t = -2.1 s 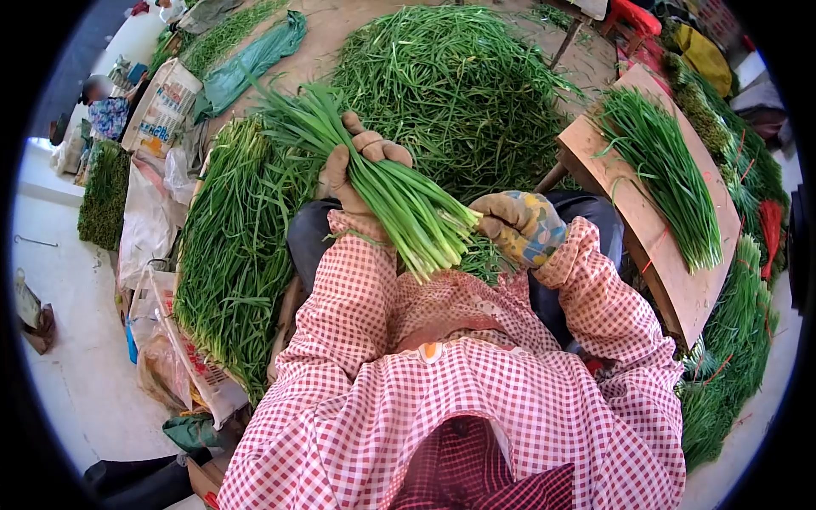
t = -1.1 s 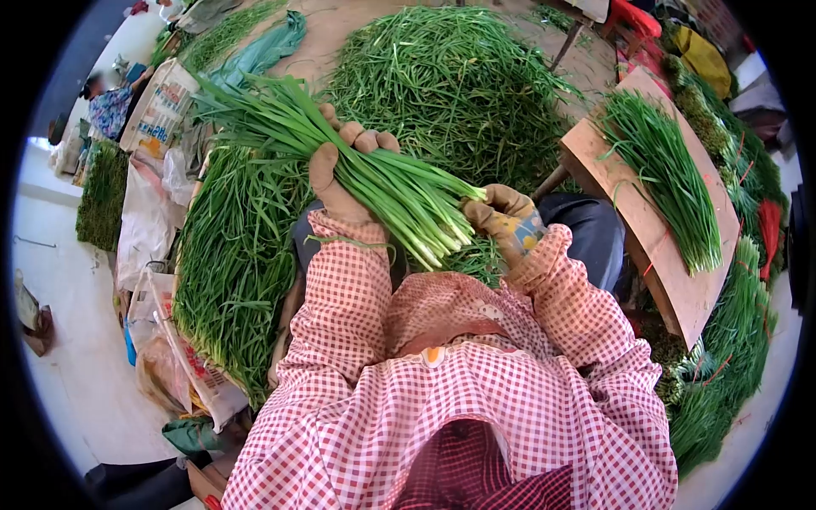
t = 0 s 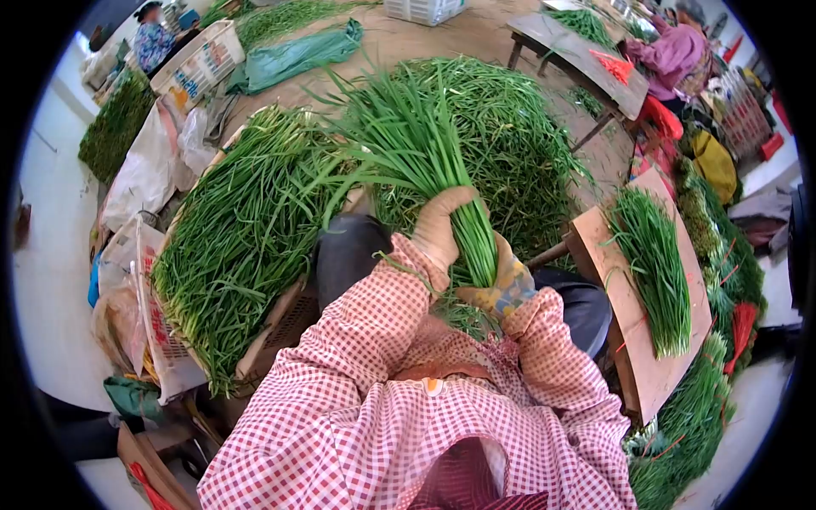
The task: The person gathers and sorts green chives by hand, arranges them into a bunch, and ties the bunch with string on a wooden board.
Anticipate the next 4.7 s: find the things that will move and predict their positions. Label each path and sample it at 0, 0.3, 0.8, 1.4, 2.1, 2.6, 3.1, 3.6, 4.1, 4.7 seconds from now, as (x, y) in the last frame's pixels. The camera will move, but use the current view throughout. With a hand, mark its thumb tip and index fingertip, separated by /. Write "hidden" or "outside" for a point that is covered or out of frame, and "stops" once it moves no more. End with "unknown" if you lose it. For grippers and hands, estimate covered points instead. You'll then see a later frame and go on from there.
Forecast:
bunch of green chives: (433, 172) (463, 168) (511, 179) (540, 262) (600, 203) (539, 235) (567, 196) (539, 261) (672, 275) (668, 261)
left hand: (468, 191)/(475, 193) (491, 198)/(498, 197) (531, 283)/(528, 257) (499, 201)/(515, 209) (515, 278)/(529, 270) (468, 152)/(476, 149) (430, 217)/(444, 205) (544, 233)/(571, 245) (662, 191)/(654, 189) (679, 330)/(712, 309)
right hand: (455, 299)/(487, 232) (479, 286)/(496, 248) (521, 246)/(530, 211) (580, 358)/(597, 312) (624, 306)/(635, 262) (594, 333)/(602, 289) (624, 270)/(631, 225) (576, 342)/(597, 303) (683, 339)/(688, 325) (683, 339)/(687, 320)

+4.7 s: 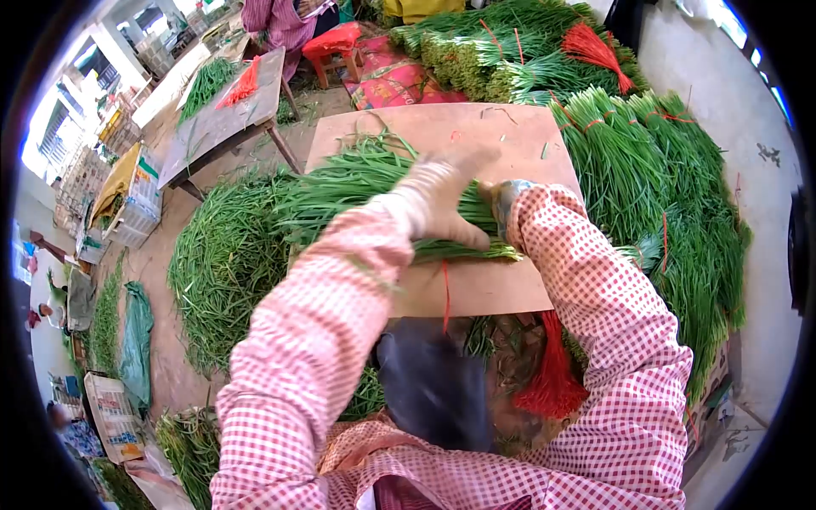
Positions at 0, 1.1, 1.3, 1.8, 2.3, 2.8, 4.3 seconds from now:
second bunch of green chives: (376, 166) (387, 180) (377, 187) (377, 178) (383, 180) (390, 195) (375, 195)
red string: (446, 283) (446, 283) (446, 283) (446, 283) (446, 283) (446, 283) (464, 209)
left hand: (480, 239)/(493, 153) (475, 240)/(470, 186) (474, 240)/(468, 178) (461, 246)/(468, 180) (463, 247)/(463, 179) (466, 256)/(458, 198) (464, 254)/(457, 188)
right hand: (506, 227)/(491, 196) (471, 235)/(476, 158) (475, 238)/(475, 186) (483, 240)/(473, 191) (479, 240)/(476, 193) (476, 184)/(483, 162) (466, 278)/(459, 285)

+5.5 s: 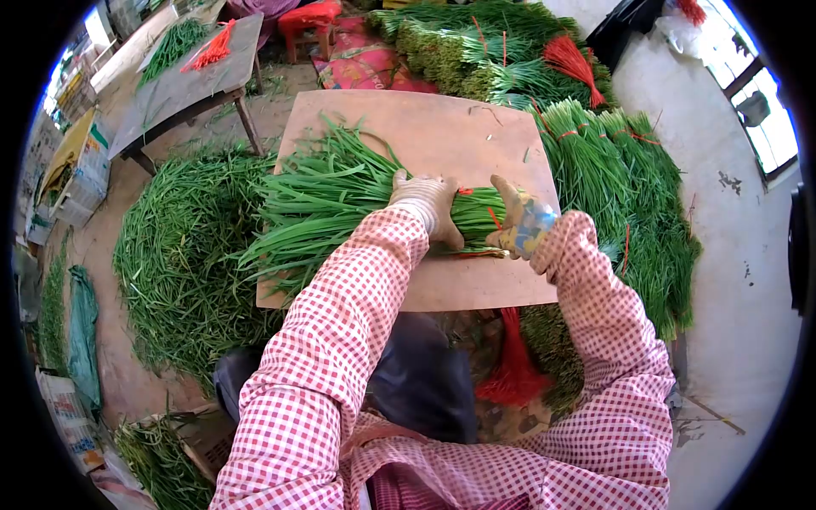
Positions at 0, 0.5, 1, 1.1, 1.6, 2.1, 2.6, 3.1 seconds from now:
bunch of green chives: (376, 210) (368, 211) (376, 216) (378, 214) (370, 203) (378, 208) (406, 222) (406, 225)
second bunch of green chives: (376, 189) (367, 187) (372, 191) (374, 191) (369, 185) (377, 189) (407, 209) (413, 213)
red string: (492, 219) (466, 201) (456, 218) (457, 233) (476, 225) (466, 242) (467, 251) (456, 260)
left hand: (459, 247)/(447, 191) (457, 249)/(449, 190) (459, 241)/(447, 186) (456, 240)/(447, 183) (457, 258)/(465, 176) (446, 239)/(452, 184) (419, 277)/(459, 218) (478, 294)/(431, 262)
right hand: (487, 239)/(497, 182) (475, 212)/(469, 166) (454, 205)/(457, 201) (456, 283)/(457, 276) (516, 182)/(502, 205) (453, 286)/(447, 303) (469, 230)/(464, 218) (459, 245)/(453, 244)

